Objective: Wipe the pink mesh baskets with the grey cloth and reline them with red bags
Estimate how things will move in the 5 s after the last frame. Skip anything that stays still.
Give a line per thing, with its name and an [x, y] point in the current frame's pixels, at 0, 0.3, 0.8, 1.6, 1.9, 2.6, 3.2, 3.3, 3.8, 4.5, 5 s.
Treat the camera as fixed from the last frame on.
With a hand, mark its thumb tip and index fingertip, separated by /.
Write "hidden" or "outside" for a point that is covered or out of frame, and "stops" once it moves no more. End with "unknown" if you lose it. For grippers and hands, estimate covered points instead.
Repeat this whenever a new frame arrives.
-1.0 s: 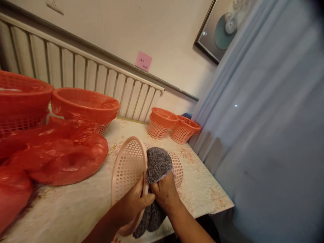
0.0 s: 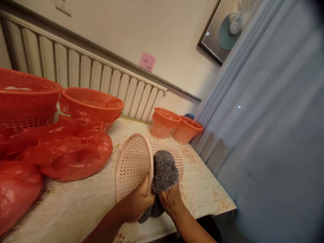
pale pink mesh basket: [147, 170] [146, 170] [148, 174] [147, 171] [147, 172] [148, 175] [148, 172] [148, 172] [147, 176] [172, 184] [178, 184]
grey cloth: [162, 178] [161, 175] [164, 182] [165, 183] [162, 178] [172, 183] [171, 188] [168, 185] [161, 179] [170, 185] [185, 189]
left hand: [156, 193]/[158, 164] [154, 197]/[158, 168] [157, 189]/[157, 165] [155, 192]/[153, 163] [154, 197]/[154, 169] [159, 192]/[158, 169] [156, 191]/[156, 166] [157, 192]/[157, 165] [152, 210]/[156, 178] [177, 209]/[169, 177] [183, 217]/[178, 187]
right hand: [160, 180]/[154, 169] [155, 152]/[150, 152] [164, 167]/[157, 160] [164, 185]/[158, 173] [157, 155]/[151, 155] [172, 159]/[168, 156] [171, 184]/[168, 174] [165, 187]/[160, 175] [156, 166]/[147, 161] [167, 181]/[159, 173] [188, 171]/[185, 162]

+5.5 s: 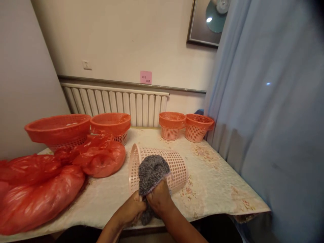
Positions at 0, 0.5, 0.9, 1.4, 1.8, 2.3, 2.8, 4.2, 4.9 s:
grey cloth: [151, 178] [153, 176] [161, 179] [182, 187] [165, 184] [153, 176] [158, 179] [162, 182] [186, 201]
left hand: [150, 208]/[158, 191] [152, 206]/[157, 188] [155, 201]/[158, 179] [157, 203]/[162, 178] [154, 211]/[163, 188] [149, 218]/[158, 194] [154, 204]/[159, 181] [150, 213]/[161, 190] [148, 213]/[161, 189]
right hand: [148, 185]/[141, 183] [146, 175]/[141, 168] [158, 172]/[152, 162] [186, 168]/[184, 161] [158, 190]/[152, 184] [147, 175]/[142, 170] [154, 174]/[148, 167] [156, 161]/[152, 153] [189, 177]/[186, 177]

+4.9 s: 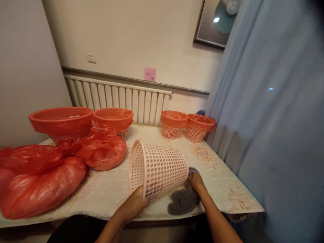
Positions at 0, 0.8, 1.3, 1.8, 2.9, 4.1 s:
pale pink mesh basket: [156, 170] [155, 170] [151, 171] [150, 174] [161, 169] [163, 164]
grey cloth: [184, 198] [199, 179] [174, 174] [172, 179] [157, 180] [159, 167]
left hand: [150, 206]/[163, 184] [153, 201]/[164, 182] [150, 202]/[161, 179] [150, 189]/[156, 170] [151, 195]/[158, 173] [156, 194]/[158, 175]
right hand: [188, 175]/[186, 174] [191, 164]/[192, 152] [170, 175]/[166, 154] [175, 178]/[168, 162] [157, 163]/[157, 150] [157, 171]/[157, 155]

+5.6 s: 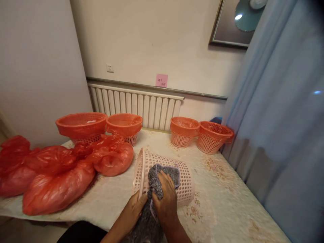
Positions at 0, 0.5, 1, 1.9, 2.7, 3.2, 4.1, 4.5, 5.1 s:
pale pink mesh basket: [162, 181] [160, 181] [160, 182] [160, 184] [161, 187] [162, 190] [168, 186] stops
grey cloth: [156, 192] [171, 195] [165, 196] [171, 190] [149, 194] [153, 197] [162, 192] [162, 194] [184, 204]
left hand: [148, 190]/[154, 187] [146, 191]/[153, 189] [142, 189]/[151, 193] [140, 196]/[149, 195] [140, 205]/[148, 202] [149, 183]/[154, 175] [155, 196]/[162, 191] [153, 205]/[160, 198] [153, 207]/[161, 199]
right hand: [157, 191]/[158, 174] [179, 176]/[181, 166] [164, 197]/[168, 182] [180, 170]/[180, 161] [148, 171]/[148, 158] [155, 180]/[154, 164] [162, 192]/[163, 176] [166, 170]/[166, 159] [197, 181]/[200, 173]

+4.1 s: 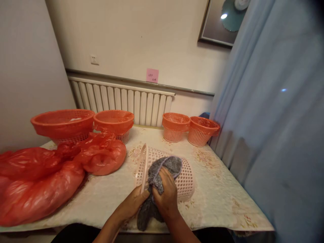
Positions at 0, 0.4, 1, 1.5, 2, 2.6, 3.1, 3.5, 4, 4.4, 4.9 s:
grey cloth: [158, 184] [158, 186] [178, 193] [178, 194] [177, 196] [177, 197] [177, 198] [176, 197] [159, 191] [154, 186] [178, 192]
left hand: [151, 188]/[158, 183] [150, 197]/[156, 190] [150, 198]/[158, 191] [145, 177]/[153, 175] [145, 176]/[151, 181] [145, 179]/[152, 181] [144, 179]/[153, 176] [143, 180]/[152, 177] [145, 180]/[153, 179] [145, 182]/[151, 180] [145, 185]/[151, 184]
right hand: [158, 184]/[158, 169] [160, 163]/[161, 153] [189, 171]/[192, 164] [189, 174]/[194, 167] [189, 175]/[194, 168] [190, 177]/[195, 170] [190, 178]/[194, 170] [189, 178]/[195, 170] [161, 182]/[163, 169] [156, 166]/[155, 154] [191, 173]/[194, 167]

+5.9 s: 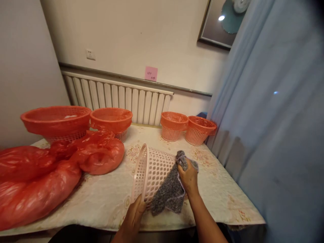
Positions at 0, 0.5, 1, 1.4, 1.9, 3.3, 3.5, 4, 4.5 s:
grey cloth: [172, 186] [176, 191] [175, 194] [159, 184] [164, 187] [157, 184] [157, 186] [178, 193] [156, 187]
left hand: [144, 201]/[148, 192] [148, 180]/[155, 181] [147, 178]/[151, 186] [148, 181]/[154, 182] [148, 185]/[154, 187] [149, 175]/[154, 176] [148, 177]/[154, 177] [148, 180]/[153, 179] [146, 186]/[151, 178]
right hand: [180, 164]/[181, 158] [189, 171]/[191, 164] [187, 175]/[191, 169] [157, 183]/[157, 170] [171, 165]/[172, 157] [154, 182]/[153, 167] [158, 172]/[157, 159] [190, 175]/[193, 170] [152, 177]/[150, 164]

